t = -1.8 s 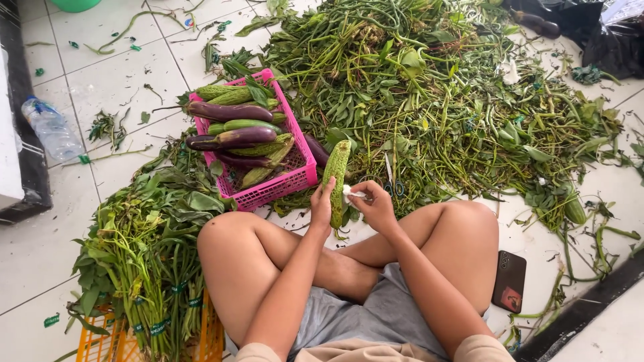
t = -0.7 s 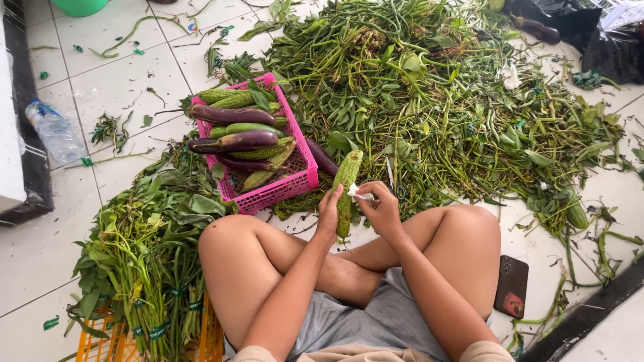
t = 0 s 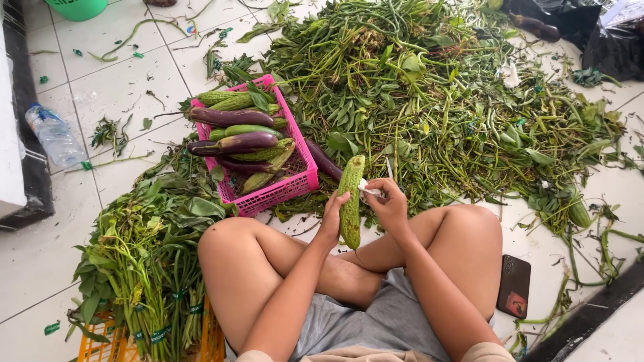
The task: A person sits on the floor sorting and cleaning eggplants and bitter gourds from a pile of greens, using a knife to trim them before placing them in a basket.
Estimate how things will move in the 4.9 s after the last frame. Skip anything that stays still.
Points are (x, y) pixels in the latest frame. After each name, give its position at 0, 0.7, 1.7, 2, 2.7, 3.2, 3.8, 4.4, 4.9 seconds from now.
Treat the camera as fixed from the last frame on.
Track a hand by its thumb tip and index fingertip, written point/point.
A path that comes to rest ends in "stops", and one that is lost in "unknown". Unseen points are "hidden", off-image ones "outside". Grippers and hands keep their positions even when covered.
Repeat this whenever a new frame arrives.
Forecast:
green bitter gourd: (350, 201) (353, 203) (353, 201) (355, 203) (351, 201) (348, 200) (348, 200) (361, 193) (370, 189)
crumpled white tissue: (364, 186) (369, 182) (366, 181) (368, 180) (362, 184) (357, 182) (354, 181) (367, 170) (380, 166)
left hand: (349, 193)/(343, 189) (357, 191)/(347, 186) (352, 182)/(347, 181) (354, 183)/(350, 183) (340, 183)/(355, 189) (340, 184)/(344, 185) (333, 189)/(350, 190) (351, 177)/(348, 176) (371, 174)/(360, 171)
right hand: (365, 191)/(366, 188) (372, 187)/(374, 184) (363, 190)/(366, 177) (364, 189)/(368, 178) (363, 183)/(367, 171) (361, 181)/(359, 178) (358, 179)/(356, 174) (373, 177)/(374, 169) (379, 172)/(381, 168)

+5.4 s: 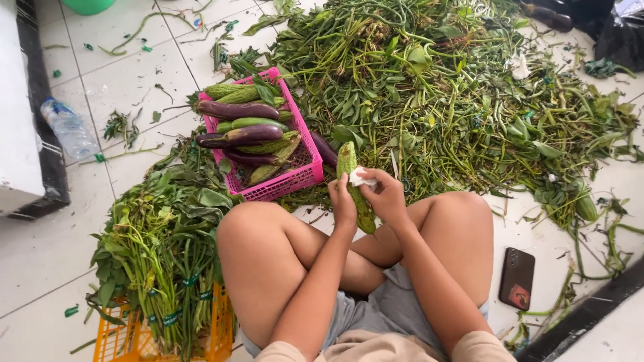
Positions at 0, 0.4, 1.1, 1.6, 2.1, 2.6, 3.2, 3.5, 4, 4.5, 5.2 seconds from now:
green bitter gourd: (354, 188) (352, 202) (348, 202) (358, 207) (359, 209) (349, 201) (352, 203) (350, 199) (353, 202) (346, 199) (353, 199)
crumpled white tissue: (358, 177) (354, 182) (351, 190) (366, 182) (375, 177) (352, 190) (359, 183) (358, 183) (361, 182) (351, 193) (355, 190)
left hand: (343, 174)/(346, 181) (342, 182)/(347, 193) (339, 184)/(343, 194) (351, 189)/(353, 194) (357, 190)/(351, 191) (335, 185)/(346, 186) (342, 189)/(347, 187) (340, 185)/(346, 185) (346, 187)/(346, 186) (330, 185)/(348, 195) (343, 182)/(352, 182)
right hand: (359, 185)/(361, 178) (358, 187)/(355, 182) (359, 193)/(349, 187) (373, 188)/(368, 182) (380, 181)/(374, 177) (356, 197)/(352, 193) (361, 190)/(359, 187) (360, 189)/(358, 184) (364, 190)/(363, 184) (366, 191)/(359, 180) (363, 186)/(362, 170)

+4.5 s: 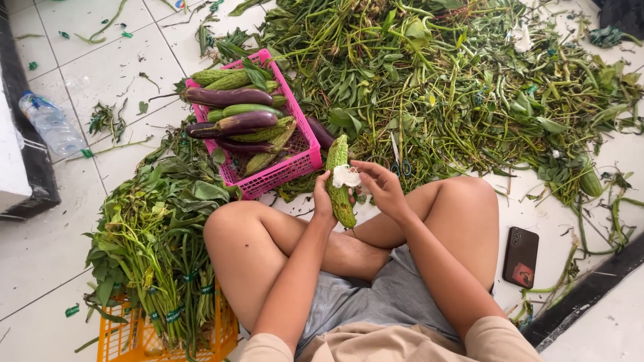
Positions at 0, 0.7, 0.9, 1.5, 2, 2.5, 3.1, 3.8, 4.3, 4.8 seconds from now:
green bitter gourd: (340, 183) (348, 183) (348, 184) (347, 183) (343, 182) (344, 184) (347, 186) (349, 186) (343, 182) (357, 190)
crumpled white tissue: (345, 177) (349, 174) (349, 176) (352, 175) (344, 170) (344, 172) (355, 156) (357, 157) (350, 167) (376, 148)
left hand: (323, 169)/(342, 179) (336, 166)/(345, 166) (336, 167)/(342, 165) (353, 171)/(335, 167) (347, 169)/(336, 166) (338, 171)/(337, 165) (342, 172)/(345, 168) (345, 171)/(340, 166) (331, 166)/(332, 165) (352, 173)/(346, 170)
right hand: (361, 174)/(352, 163) (357, 170)/(355, 152) (357, 166)/(362, 155) (363, 169)/(357, 171) (347, 184)/(345, 161) (348, 178)/(342, 165) (357, 171)/(359, 148) (356, 168)/(359, 151) (350, 177)/(352, 161) (378, 157)/(379, 144)

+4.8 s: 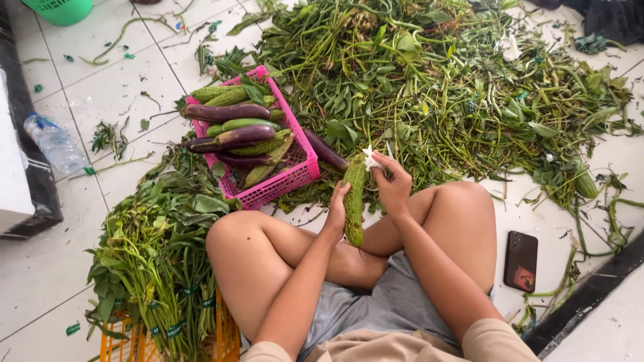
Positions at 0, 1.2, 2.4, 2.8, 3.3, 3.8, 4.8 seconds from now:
green bitter gourd: (353, 200) (345, 196) (339, 193) (349, 200) (351, 203) (347, 200) (352, 202)
crumpled white tissue: (370, 159) (353, 172) (348, 181) (362, 170) (361, 167) (348, 177) (364, 171)
left hand: (347, 183)/(343, 181) (337, 178)/(339, 179) (335, 174)/(329, 174) (345, 181)/(341, 179) (346, 180)/(340, 180) (339, 177)/(331, 179) (348, 182)/(340, 184)
right hand: (372, 167)/(372, 155) (355, 181)/(355, 170) (349, 188)/(348, 177) (366, 175)/(366, 165) (366, 172)/(367, 163) (355, 183)/(350, 175) (366, 178)/(369, 169)

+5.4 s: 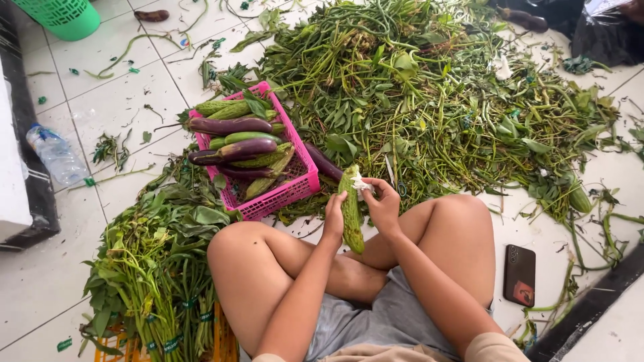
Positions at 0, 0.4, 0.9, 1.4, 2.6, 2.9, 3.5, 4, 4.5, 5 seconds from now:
crumpled white tissue: (360, 183) (375, 179) (370, 179) (352, 185) (355, 177) (356, 180) (356, 179) (346, 188) (346, 189) (354, 181)
left hand: (355, 183)/(344, 190) (363, 190)/(354, 190) (359, 187)/(351, 191) (345, 184)/(336, 189) (351, 185)/(345, 189) (347, 189)/(341, 193) (351, 188)/(343, 193) (337, 188)/(330, 194) (336, 188)/(329, 193) (341, 189)/(334, 192)
right hand: (362, 191)/(364, 182) (375, 183)/(378, 175) (369, 185)/(374, 177) (358, 193)/(356, 180) (369, 181)/(356, 173) (369, 183)/(358, 176) (366, 184)/(357, 175) (355, 193)/(346, 184) (356, 193)/(347, 184) (366, 185)/(358, 174)

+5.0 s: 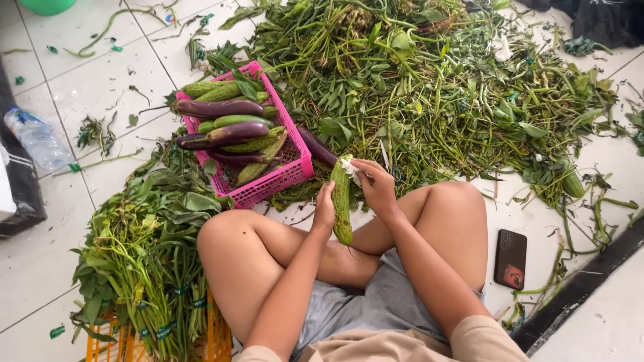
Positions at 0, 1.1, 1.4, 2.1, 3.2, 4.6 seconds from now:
left hand: (334, 175)/(328, 179) (329, 177)/(340, 182) (328, 180)/(338, 184) (331, 179)/(342, 185) (330, 180)/(339, 184) (343, 172)/(337, 174)
right hand: (360, 171)/(351, 161) (348, 177)/(345, 162) (349, 178)/(345, 163) (350, 180)/(346, 164) (350, 179)/(347, 162) (364, 173)/(359, 163)

